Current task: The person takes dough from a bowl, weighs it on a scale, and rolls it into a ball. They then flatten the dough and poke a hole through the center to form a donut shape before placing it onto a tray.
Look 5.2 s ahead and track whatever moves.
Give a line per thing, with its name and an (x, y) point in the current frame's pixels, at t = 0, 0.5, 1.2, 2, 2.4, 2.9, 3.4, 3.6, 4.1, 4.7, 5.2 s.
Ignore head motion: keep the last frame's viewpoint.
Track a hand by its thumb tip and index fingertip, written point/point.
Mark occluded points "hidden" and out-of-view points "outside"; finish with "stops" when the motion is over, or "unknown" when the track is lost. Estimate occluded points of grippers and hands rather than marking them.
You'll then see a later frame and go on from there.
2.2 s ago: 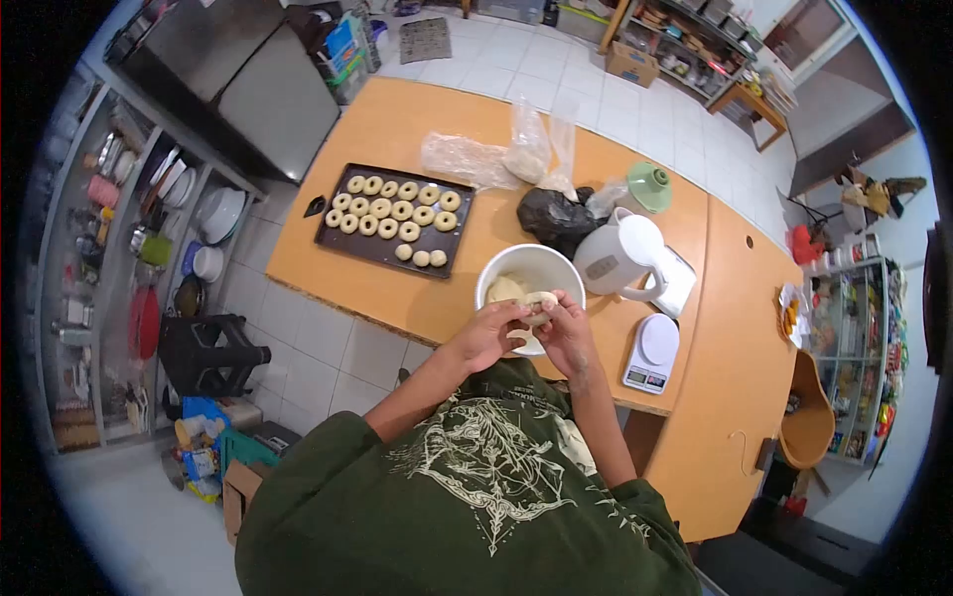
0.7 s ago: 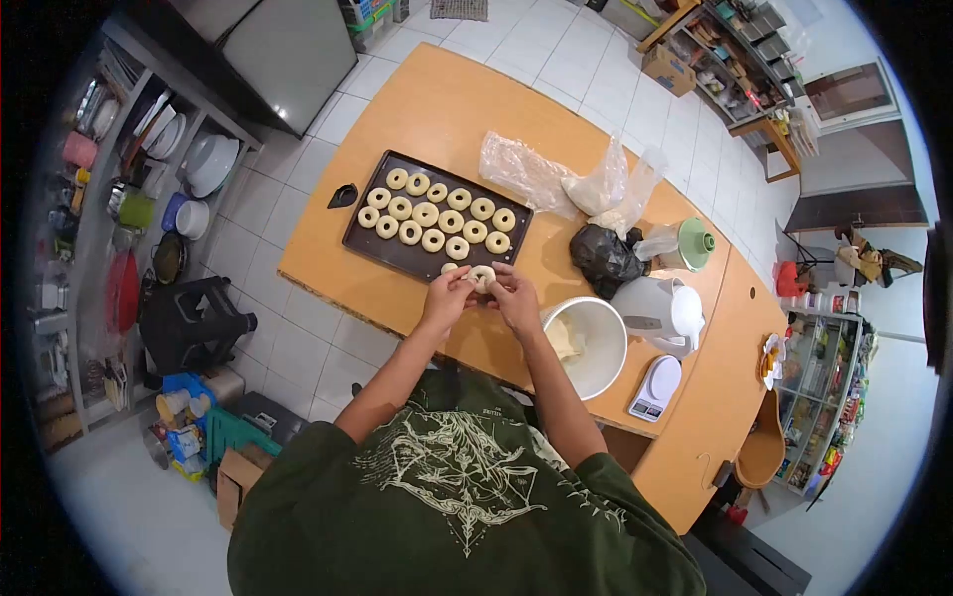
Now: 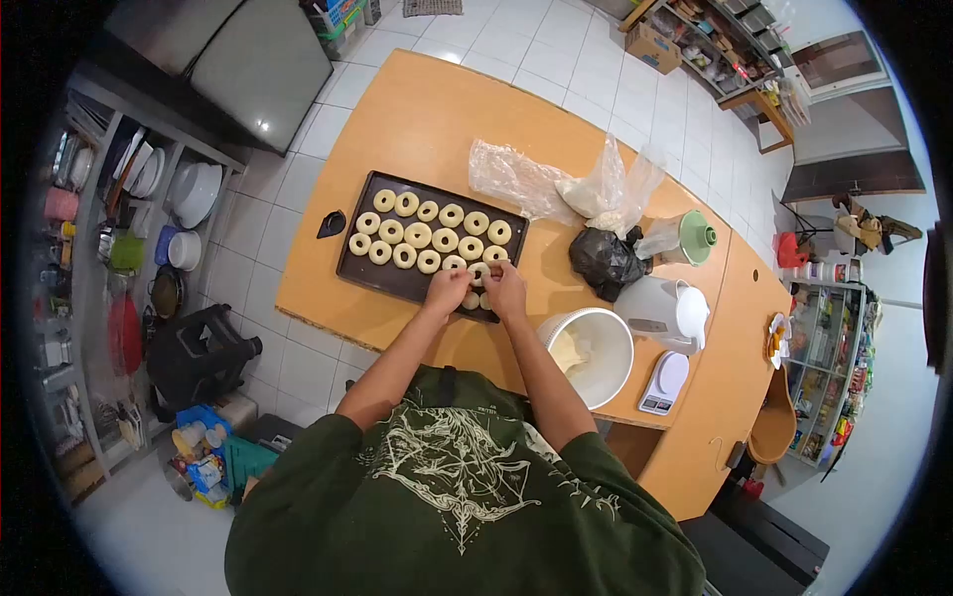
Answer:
small dough ball: (487, 301) (487, 301) (488, 301) (476, 302) (480, 301) (491, 301) (526, 342) (553, 356) (608, 380) (631, 400) (671, 407)
left hand: (472, 267)/(473, 278) (473, 271)/(472, 280) (444, 279)/(445, 279) (467, 292)/(466, 290) (469, 294)/(469, 294) (462, 267)/(485, 281) (525, 279)/(576, 290) (558, 297)/(600, 303) (624, 332)/(657, 339) (640, 377)/(647, 381) (666, 395)/(666, 396)
right hand: (483, 270)/(489, 263) (486, 272)/(489, 266) (486, 305)/(492, 285) (474, 308)/(489, 288) (474, 306)/(488, 290) (484, 311)/(492, 288) (523, 364)/(536, 329) (555, 388)/(570, 354) (601, 398)/(620, 371) (633, 410)/(647, 397) (674, 409)/(681, 399)

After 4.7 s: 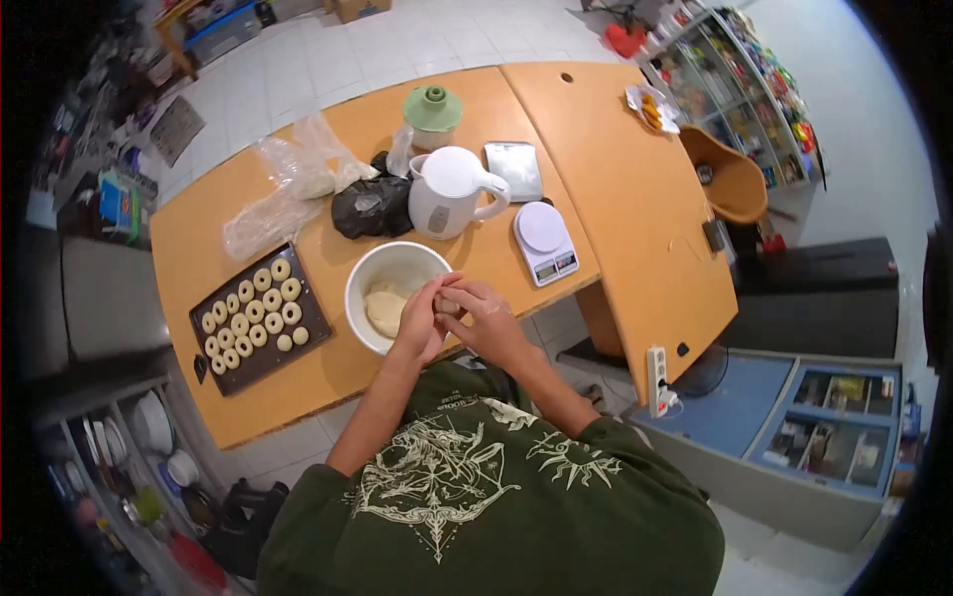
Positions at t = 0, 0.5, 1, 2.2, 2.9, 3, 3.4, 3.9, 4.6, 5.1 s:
small dough ball: (447, 304) (523, 268) (552, 230) (551, 227) (549, 230) (539, 235) (513, 240) (419, 298) (361, 337) (365, 322)
left hand: (436, 276)/(456, 272) (505, 263)/(516, 261) (527, 239)/(529, 242) (519, 236)/(526, 240) (534, 233)/(530, 230) (537, 236)/(532, 228) (498, 234)/(510, 229) (393, 251)/(431, 239) (353, 311)/(370, 304) (378, 312)/(375, 310)
right hand: (443, 315)/(444, 292) (521, 268)/(527, 252) (546, 232)/(548, 221) (560, 236)/(563, 221) (551, 235)/(551, 219) (546, 242)/(543, 221) (526, 243)/(519, 222) (432, 304)/(421, 288) (366, 327)/(364, 314) (386, 298)/(386, 302)

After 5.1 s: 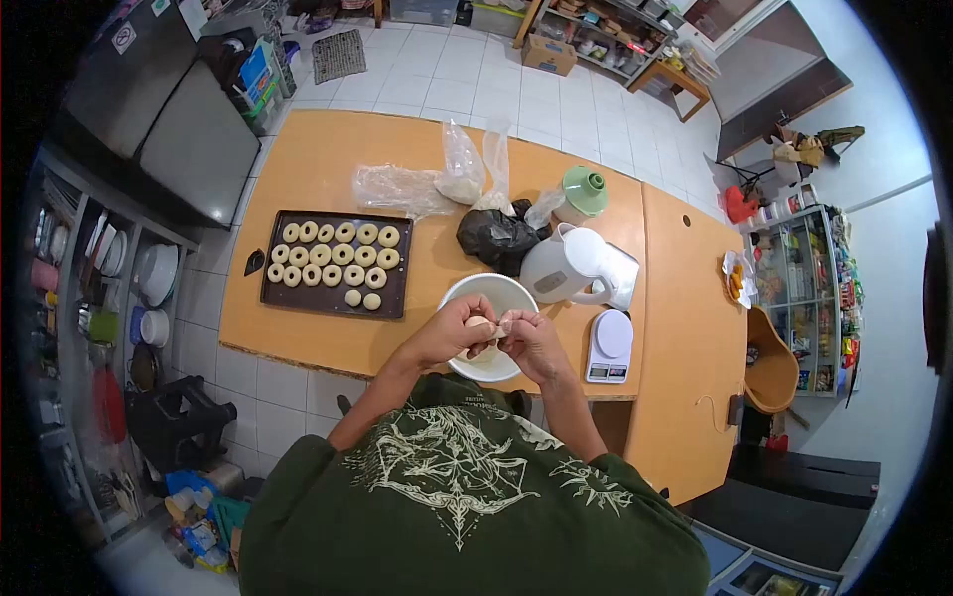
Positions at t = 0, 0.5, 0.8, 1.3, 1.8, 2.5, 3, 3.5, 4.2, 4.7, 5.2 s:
small dough ball: (478, 325) (481, 319) (455, 311) (458, 315) (521, 334) (633, 339) (629, 334) (631, 339) (625, 338) (601, 337) hidden
left hand: (495, 324)/(491, 321) (499, 323)/(496, 313) (463, 294)/(469, 300) (464, 283)/(469, 287) (509, 295)/(532, 308) (601, 328)/(609, 339) (596, 335)/(599, 340) (598, 327)/(604, 335) (575, 329)/(582, 335) (559, 321)/(575, 327) (539, 316)/(573, 312)
right hand: (504, 317)/(501, 320) (513, 304)/(510, 307) (521, 307)/(509, 308) (499, 336)/(505, 331) (520, 340)/(526, 322) (629, 337)/(635, 329) (630, 333)/(635, 324) (656, 369)/(654, 367) (618, 341)/(626, 329) (597, 342)/(600, 325) (533, 329)/(532, 292)

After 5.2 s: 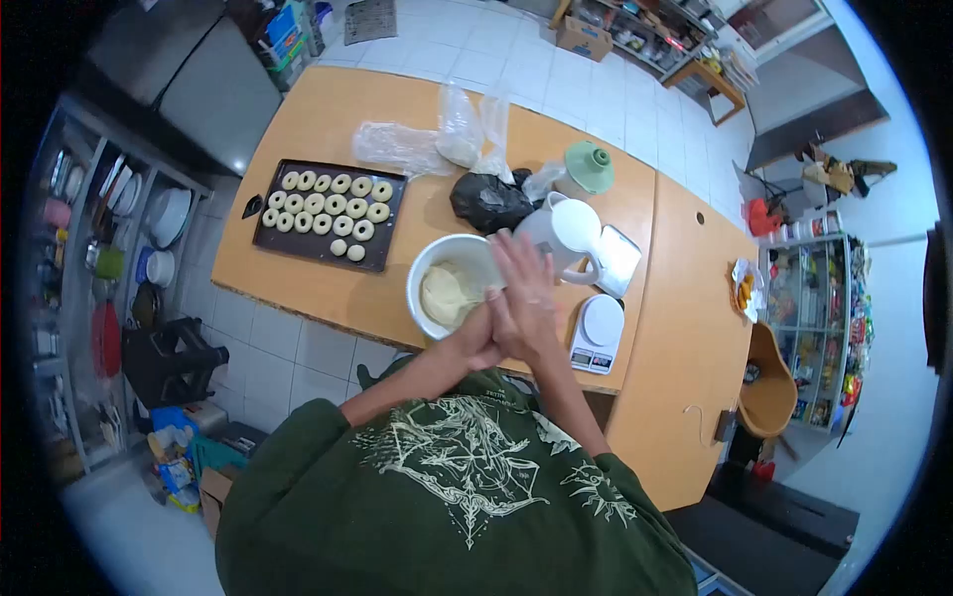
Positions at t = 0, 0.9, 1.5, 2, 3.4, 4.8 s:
left hand: (505, 279)/(545, 282) (371, 242)/(438, 255) (379, 239)/(450, 256) (382, 215)/(456, 225) (384, 251)/(445, 244) (423, 231)/(490, 246)
right hand: (489, 289)/(493, 249) (372, 271)/(382, 219) (373, 267)/(400, 217) (362, 301)/(374, 251) (392, 293)/(412, 242) (405, 288)/(412, 243)

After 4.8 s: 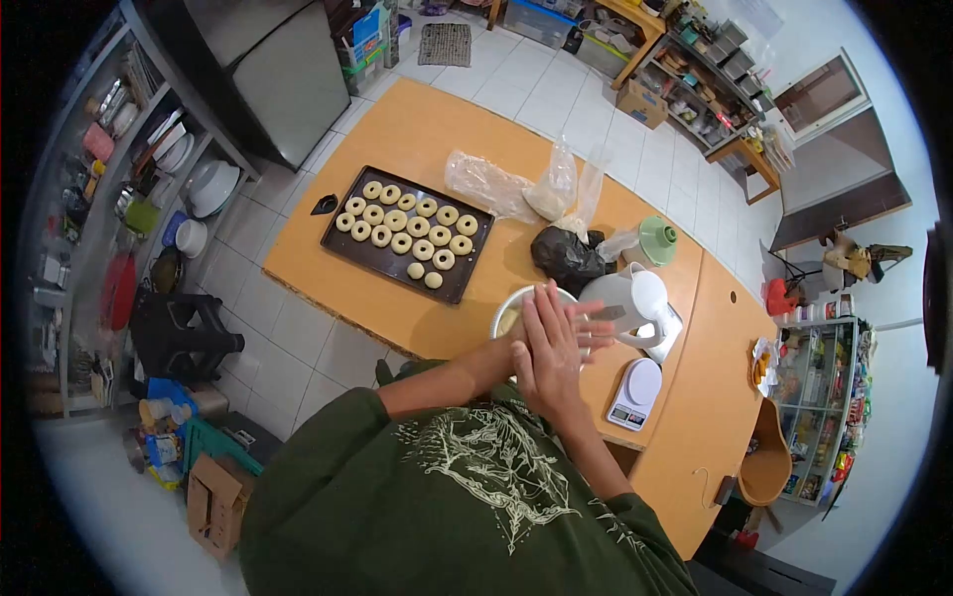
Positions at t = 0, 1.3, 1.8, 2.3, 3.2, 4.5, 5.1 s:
left hand: (547, 281)/(596, 305) (534, 258)/(586, 278) (526, 259)/(601, 289) (529, 274)/(596, 302) (529, 281)/(590, 307) (518, 278)/(575, 306) (523, 276)/(569, 304)
right hand: (532, 332)/(543, 291) (523, 318)/(536, 276) (506, 311)/(528, 268) (520, 312)/(546, 273) (535, 316)/(558, 278) (509, 325)/(525, 289) (516, 326)/(538, 293)

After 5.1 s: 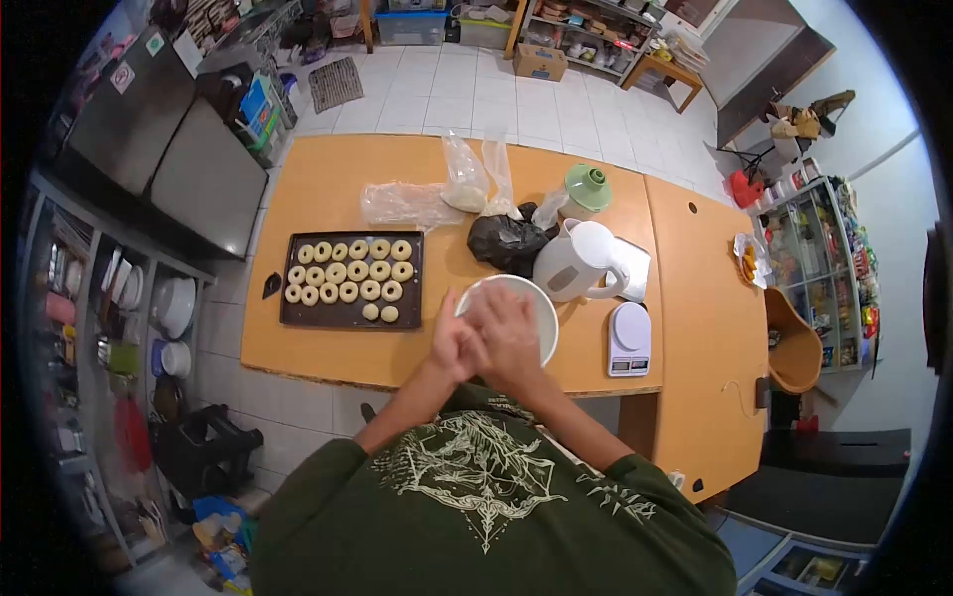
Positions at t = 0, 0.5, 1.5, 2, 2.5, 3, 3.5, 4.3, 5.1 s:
left hand: (449, 283)/(507, 290) (460, 280)/(506, 276) (477, 301)/(526, 299) (462, 278)/(521, 288) (496, 299)/(540, 300) (466, 285)/(529, 293) (484, 296)/(553, 308) (479, 293)/(532, 301) (487, 276)/(540, 283)
right hand: (458, 333)/(468, 293) (448, 346)/(459, 303) (475, 326)/(490, 287) (445, 356)/(458, 311) (476, 319)/(487, 284) (459, 354)/(462, 314) (472, 327)/(490, 298) (469, 352)/(474, 310) (458, 347)/(463, 308)

